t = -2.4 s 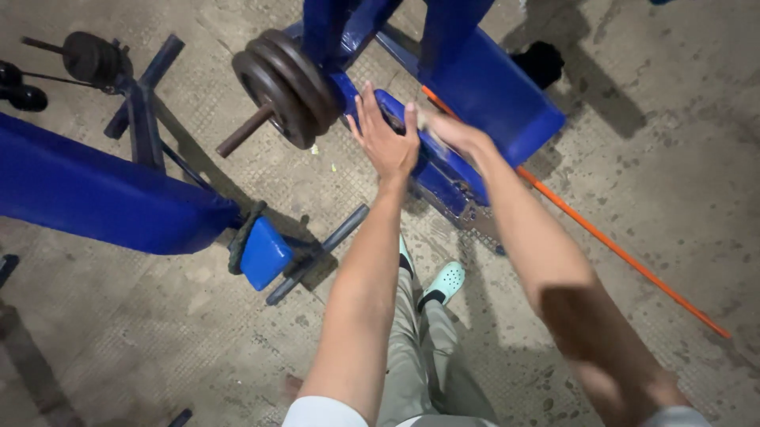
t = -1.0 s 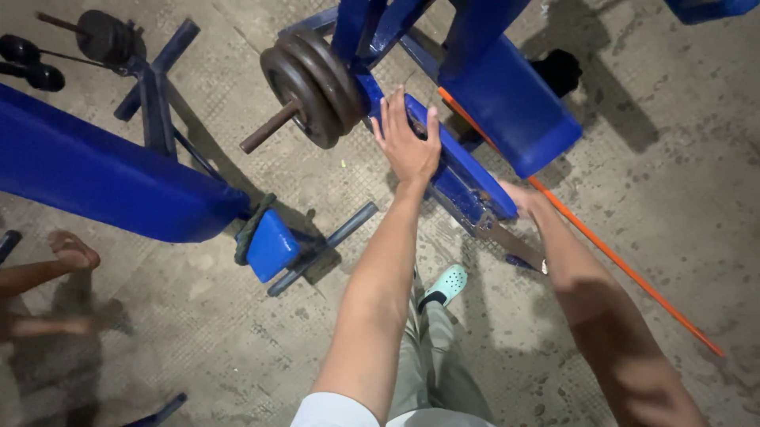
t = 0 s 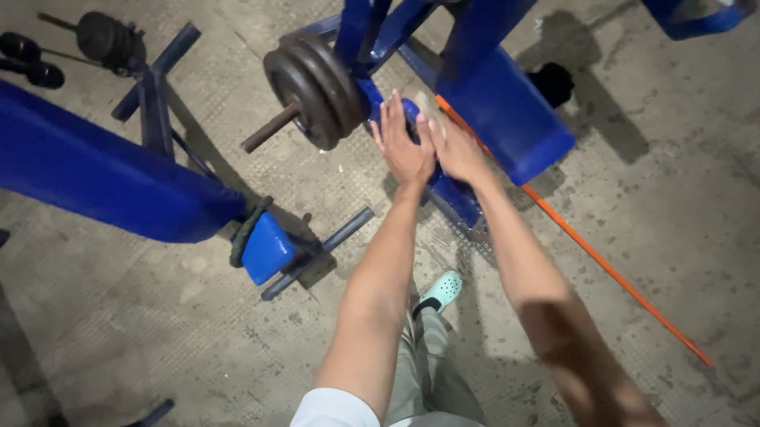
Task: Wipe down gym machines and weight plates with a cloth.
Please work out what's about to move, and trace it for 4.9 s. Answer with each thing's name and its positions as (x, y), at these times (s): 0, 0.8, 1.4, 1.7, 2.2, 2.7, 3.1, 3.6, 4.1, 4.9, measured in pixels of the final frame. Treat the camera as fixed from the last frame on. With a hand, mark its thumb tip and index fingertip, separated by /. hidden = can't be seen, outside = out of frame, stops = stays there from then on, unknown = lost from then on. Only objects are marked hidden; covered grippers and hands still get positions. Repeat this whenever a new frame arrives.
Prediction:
beige cloth: (426, 109) (456, 141) (412, 159) (389, 210) (404, 199) (344, 186) (317, 166) (329, 166) (295, 197) (283, 179)
black weight plate: (300, 102) (300, 102) (300, 102) (300, 102) (300, 102) (300, 102) (270, 133) (279, 116) (231, 165) (175, 160)
left hand: (424, 114)/(396, 90) (436, 113)/(397, 87) (420, 168)/(420, 168) (386, 219)/(383, 213) (297, 212)/(298, 208) (298, 134)/(303, 136) (305, 111)/(316, 111) (294, 90)/(317, 106) (263, 141)/(291, 148) (213, 119)/(229, 118)
right hand: (433, 123)/(431, 107) (457, 155)/(464, 133) (425, 151)/(422, 146) (405, 193)/(395, 189) (404, 164)/(403, 177) (336, 157)/(365, 161) (313, 140)/(346, 142) (328, 129)/(362, 136) (284, 169)/(320, 169) (278, 124)/(302, 145)

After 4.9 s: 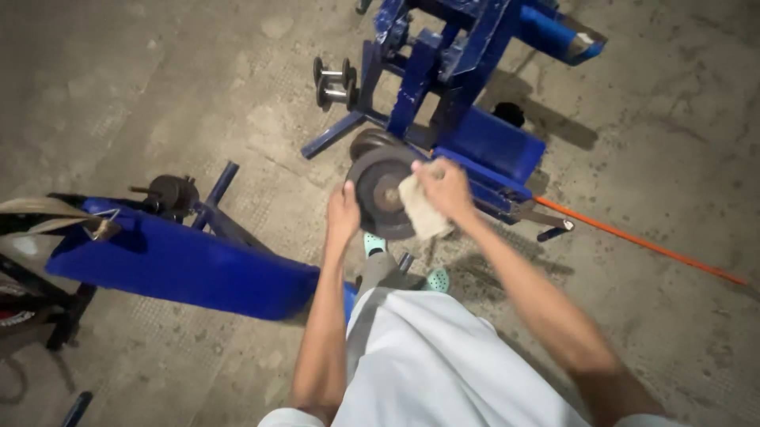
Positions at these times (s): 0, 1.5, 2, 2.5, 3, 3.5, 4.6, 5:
beige cloth: (423, 206) outside (508, 12) (492, 2) (504, 23) (505, 2) (505, 27) (513, 8)
black weight plate: (389, 193) (502, 8) (489, 25) (498, 14) (511, 12) (510, 14) (502, 20) (503, 22)
left hand: (348, 181)/(349, 182) (453, 10)/(441, 2) (454, 29)/(435, 9) (456, 24)/(428, 7) (452, 27)/(430, 11) (465, 22)/(444, 7) (444, 25)/(433, 12) (456, 29)/(445, 10)
right hand: (416, 163)/(430, 177) outside (470, 37)/(472, 2) (470, 37)/(462, 6) (484, 60)/(470, 33) (486, 27)/(485, 0) (502, 65)/(488, 29) (527, 18)/outside

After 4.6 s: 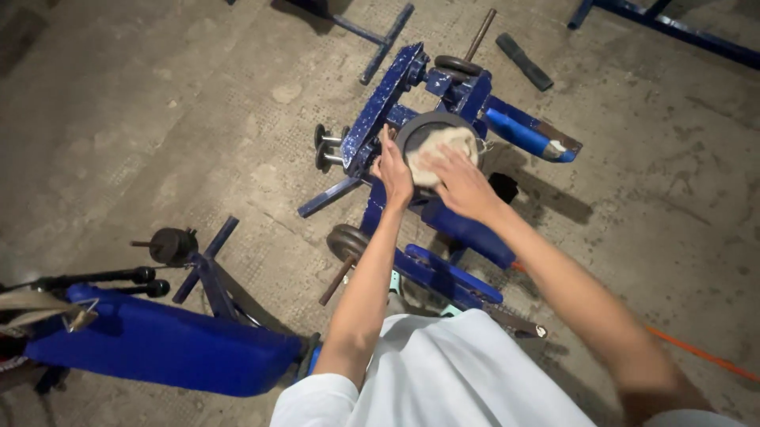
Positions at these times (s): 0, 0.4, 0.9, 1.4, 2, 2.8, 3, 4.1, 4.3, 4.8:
beige cloth: (441, 154) (452, 134) (461, 152) (467, 116) (399, 134) (407, 153) (401, 125) (468, 137) (446, 174) (438, 167)
right hand: (440, 185)/(425, 156) (465, 143)/(461, 113) (466, 167)/(475, 156) (470, 130)/(483, 118) (418, 142)/(414, 125) (416, 175)/(415, 160) (416, 138)/(412, 123) (469, 146)/(476, 131) (446, 190)/(452, 172) (452, 181)/(452, 159)

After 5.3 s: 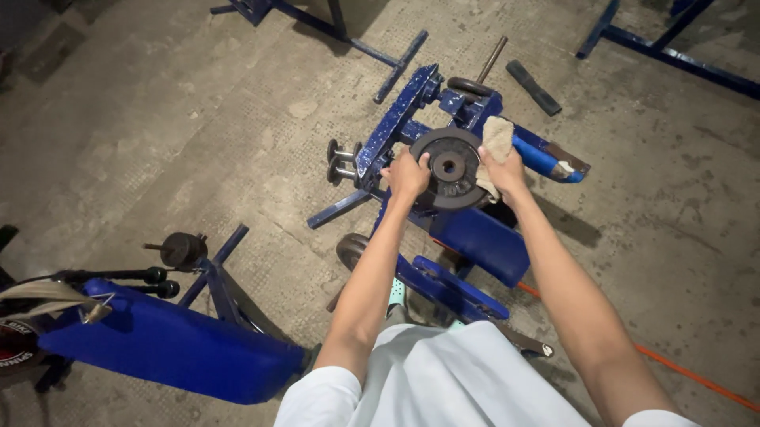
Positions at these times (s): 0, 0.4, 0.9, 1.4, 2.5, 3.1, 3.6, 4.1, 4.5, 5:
beige cloth: (495, 145) (514, 134) (532, 125) (516, 174) (471, 129) (468, 144) (479, 138) (464, 170) (459, 179) (467, 168)
black weight plate: (449, 167) (454, 164) (461, 155) (464, 178) (465, 167) stops
left hand: (427, 155)/(410, 150) (421, 138)/(416, 142) (405, 129)/(425, 136) (422, 138)/(438, 133) (473, 123)/(464, 109) (460, 123)/(458, 106) (439, 142)/(414, 140) (417, 135)/(405, 128) (453, 175)/(435, 148) (470, 167)/(466, 132)
right hand: (478, 151)/(490, 143) (494, 131)/(504, 132) (544, 127)/(537, 122) (529, 161)/(518, 154) (478, 139)/(483, 122) (466, 149)/(483, 131) (505, 130)/(512, 131) (504, 144)/(521, 121) (467, 183)/(493, 157) (475, 189)/(490, 164)

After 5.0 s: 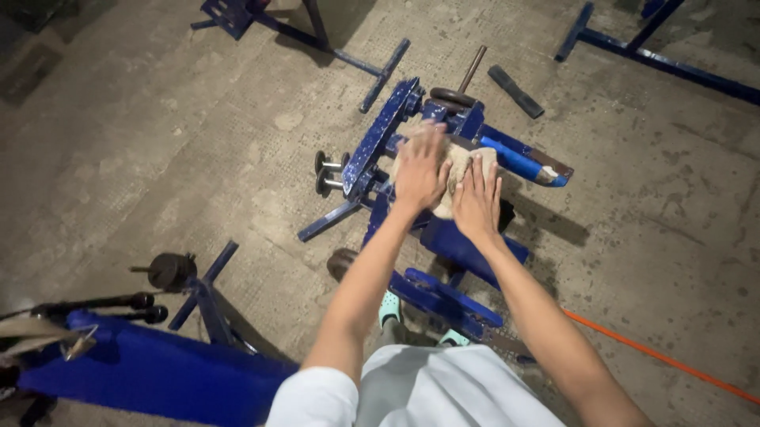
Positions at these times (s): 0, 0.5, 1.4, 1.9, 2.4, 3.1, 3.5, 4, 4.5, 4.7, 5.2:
beige cloth: (449, 166) (438, 158) (440, 150) (441, 152) (442, 143) (444, 163) (451, 171) (453, 160) (453, 158) (451, 166) (455, 192)
left hand: (452, 165)/(445, 131) (440, 170)/(420, 145) (427, 138)/(415, 124) (437, 136)/(436, 122) (429, 147)/(416, 125) (436, 172)/(420, 147) (454, 195)/(432, 174) (451, 142)/(436, 115) (446, 154)/(434, 127) (444, 177)/(423, 150) (452, 212)/(435, 184)
right hand: (458, 186)/(471, 161) (447, 161)/(453, 137) (443, 148)/(450, 115) (446, 142)/(449, 123) (449, 138)/(457, 119) (450, 187)/(464, 162) (452, 169)/(450, 140) (454, 183)/(481, 157) (467, 155)/(472, 124) (447, 156)/(456, 125) (461, 197)/(466, 172)

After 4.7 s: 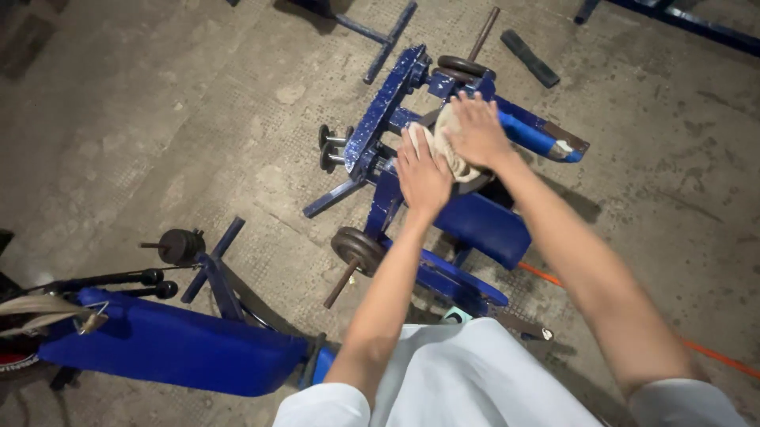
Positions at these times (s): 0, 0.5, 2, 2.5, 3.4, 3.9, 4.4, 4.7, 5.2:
beige cloth: (449, 142) (453, 171) (470, 146) (466, 139) (456, 118) (453, 132) (444, 160) (463, 157) (475, 144)
left hand: (441, 155)/(418, 126) (450, 193)/(431, 164) (440, 169)/(438, 133) (416, 120)/(390, 96) (489, 130)/(490, 121) (437, 150)/(420, 128) (450, 183)/(443, 158) (468, 173)/(470, 141) (497, 150)/(500, 118)
right hand: (445, 131)/(454, 97) (459, 176)/(464, 149) (451, 172)/(453, 139) (434, 140)/(440, 103) (481, 154)/(499, 129) (446, 131)/(453, 105) (457, 177)/(464, 145) (476, 176)/(500, 154) (502, 144)/(506, 151)

